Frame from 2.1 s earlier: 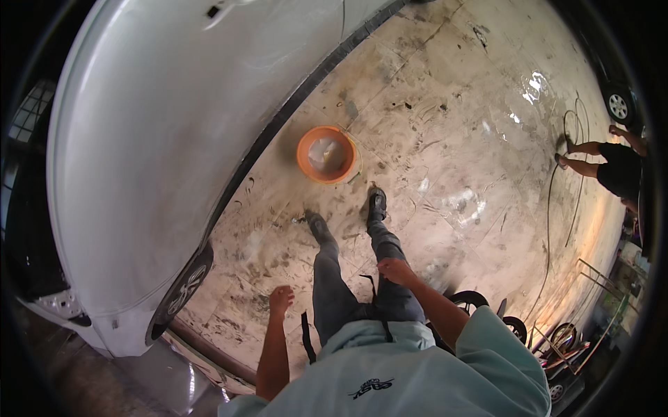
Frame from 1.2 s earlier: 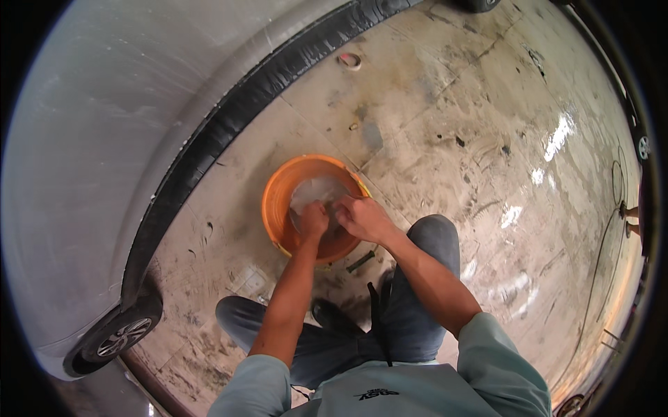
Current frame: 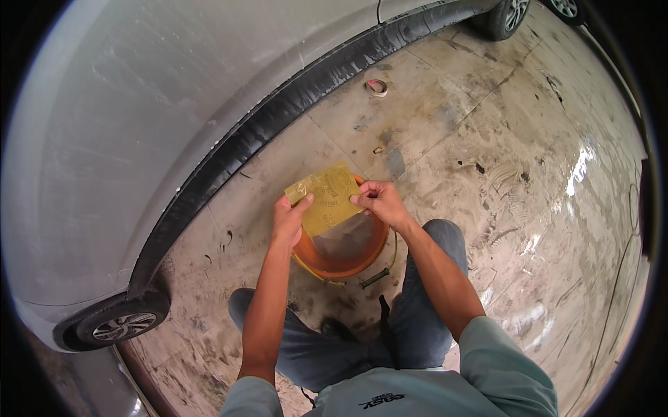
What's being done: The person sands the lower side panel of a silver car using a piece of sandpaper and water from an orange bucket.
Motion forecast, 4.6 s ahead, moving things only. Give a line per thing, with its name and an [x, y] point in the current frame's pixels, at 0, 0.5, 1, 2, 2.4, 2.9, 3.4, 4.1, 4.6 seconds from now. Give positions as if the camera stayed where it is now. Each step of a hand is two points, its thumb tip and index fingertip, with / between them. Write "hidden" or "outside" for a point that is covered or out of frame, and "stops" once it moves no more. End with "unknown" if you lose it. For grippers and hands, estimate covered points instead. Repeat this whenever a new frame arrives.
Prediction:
yellow-backed gray sandpaper sheet: [326, 198] [329, 207] [345, 183] [353, 195] [349, 206] [347, 225] hidden hidden hidden
yellow-backed gray sandpaper sheet: hidden hidden hidden hidden [306, 221] [325, 198] [326, 201] [331, 221] [310, 205]
left hand: [312, 197]/[311, 186] [296, 206]/[304, 205] [364, 244]/[362, 242] [338, 227]/[330, 207] [289, 214]/[291, 211] [301, 195]/[305, 197] [307, 193]/[310, 192] [349, 220]/[343, 200] [308, 200]/[313, 202]
right hand: [352, 199]/[355, 199] [350, 206]/[341, 192] [356, 185]/[355, 186] [363, 195]/[366, 195] [354, 207]/[363, 205] [349, 196]/[349, 190] [349, 191]/[346, 194] [359, 201]/[357, 194] [372, 192]/[367, 188]

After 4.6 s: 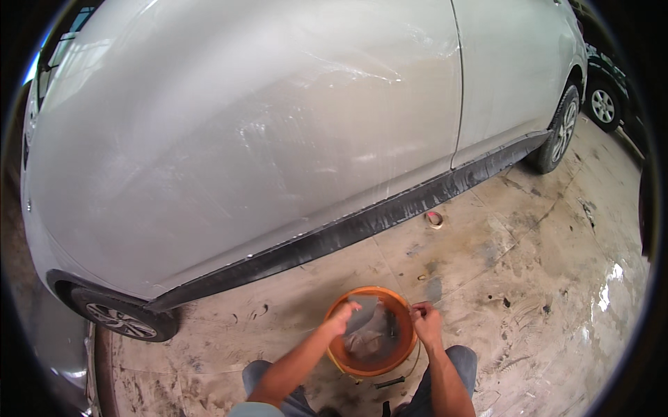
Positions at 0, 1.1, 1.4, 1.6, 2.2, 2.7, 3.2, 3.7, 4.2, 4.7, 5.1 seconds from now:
yellow-backed gray sandpaper sheet: [360, 311] [298, 47] [310, 41] [240, 79] [299, 58] [393, 27] [422, 22] [402, 34] [246, 81] [191, 71] [195, 48]
left hand: [360, 306]/[362, 309] [327, 76]/[344, 34] [347, 75]/[365, 29] [265, 115]/[282, 69] [324, 94]/[353, 51] [420, 62]/[437, 31] [439, 57]/[464, 34] [422, 69]/[441, 42] [266, 109]/[289, 66] [222, 86]/[233, 45] [230, 65]/[236, 20]
right hand: [418, 312]/[415, 308] [402, 314]/[410, 305] [414, 302]/[428, 293] [399, 311]/[416, 305] [393, 315]/[411, 307] [393, 311]/[405, 309] [388, 310]/[402, 307] [391, 314]/[405, 311] [394, 313]/[407, 310] stops

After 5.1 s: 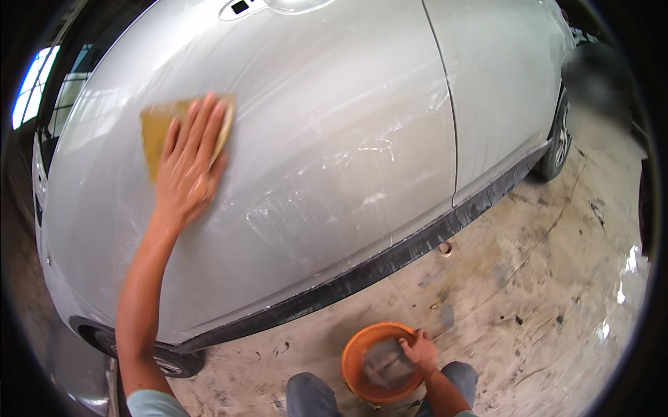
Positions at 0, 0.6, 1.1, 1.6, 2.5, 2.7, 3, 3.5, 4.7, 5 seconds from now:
yellow-backed gray sandpaper sheet: [186, 138] [237, 37] [276, 87] [306, 39] [358, 32] [347, 62] [405, 52] [240, 126] [148, 101] [144, 122]
left hand: [222, 150]/[220, 105] [279, 55]/[292, 11] [323, 93]/[331, 48] [349, 51]/[355, 12] [383, 53]/[396, 25] [371, 77]/[391, 52] [423, 76]/[446, 51] [268, 148]/[286, 100] [176, 115]/[180, 65] [174, 124]/[188, 67]
right hand: [402, 341]/[417, 336] [400, 339]/[417, 334] [404, 339]/[419, 335] [394, 340]/[409, 335] [384, 334]/[397, 329] [393, 337]/[406, 332] [397, 337]/[411, 332] [400, 339]/[417, 331] stops

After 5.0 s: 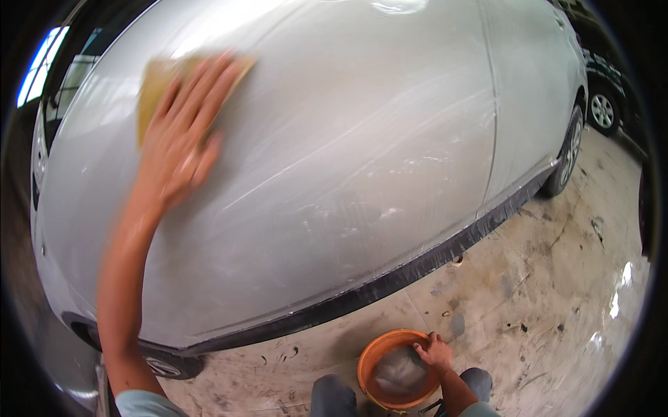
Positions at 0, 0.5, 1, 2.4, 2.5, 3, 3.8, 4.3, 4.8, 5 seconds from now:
yellow-backed gray sandpaper sheet: [188, 101] [238, 67] [330, 32] [127, 237] [127, 244] [189, 225] [183, 255] [379, 248] [387, 316] [389, 332]
left hand: [225, 111]/[259, 46] [263, 89]/[310, 25] [343, 68]/[378, 18] [155, 242]/[152, 200] [160, 259]/[154, 215] [225, 249]/[225, 202] [221, 270]/[230, 226] [393, 272]/[423, 234] [402, 364]/[401, 356] [402, 364]/[399, 357]
right hand: [415, 346]/[431, 339] [411, 346]/[428, 337] [414, 345]/[431, 337] [419, 343]/[436, 335] [417, 342]/[435, 335] [416, 342]/[434, 336] [411, 343]/[429, 337] [416, 340]/[432, 329] [396, 353]/[401, 344] [387, 357]/[389, 356]

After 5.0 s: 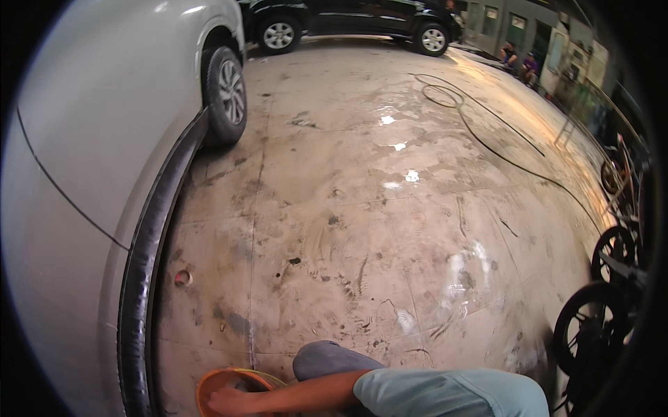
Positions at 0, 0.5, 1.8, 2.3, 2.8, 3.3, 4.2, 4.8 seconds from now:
yellow-backed gray sandpaper sheet: [176, 403] [230, 404] [252, 401] [275, 388] [237, 386] [78, 397] hidden hidden
left hand: [259, 385]/[250, 383] [242, 402]/[246, 400] unknown
right hand: [220, 409]/[221, 406] [218, 395]/[218, 389] [262, 407]/[247, 390] [270, 399]/[271, 393] [231, 380]/[233, 383] unknown

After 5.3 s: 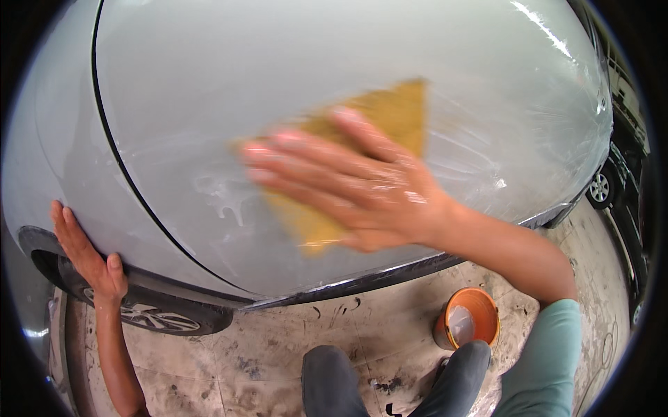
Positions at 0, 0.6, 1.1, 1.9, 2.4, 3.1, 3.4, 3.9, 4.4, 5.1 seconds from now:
yellow-backed gray sandpaper sheet: [339, 162] [421, 164] [495, 160] [459, 187] [438, 190] [407, 189] [304, 191] [362, 174] [418, 173] [270, 178]
left hand: [109, 256]/[57, 207] [104, 258]/[55, 214] [110, 257]/[55, 213] [122, 249]/[69, 205] [122, 246]/[71, 199] [116, 253]/[59, 208] [114, 250]/[60, 205] [110, 254]/[53, 207] [109, 255]/[51, 205] [119, 250]/[62, 202]
right hand: [332, 203]/[276, 172] [391, 195]/[359, 163] [451, 188]/[443, 152] [423, 221]/[397, 184] [408, 225]/[367, 195] [387, 223]/[343, 191] [327, 229]/[265, 206] [372, 213]/[322, 185] [384, 206]/[347, 167] [287, 218]/[214, 194]

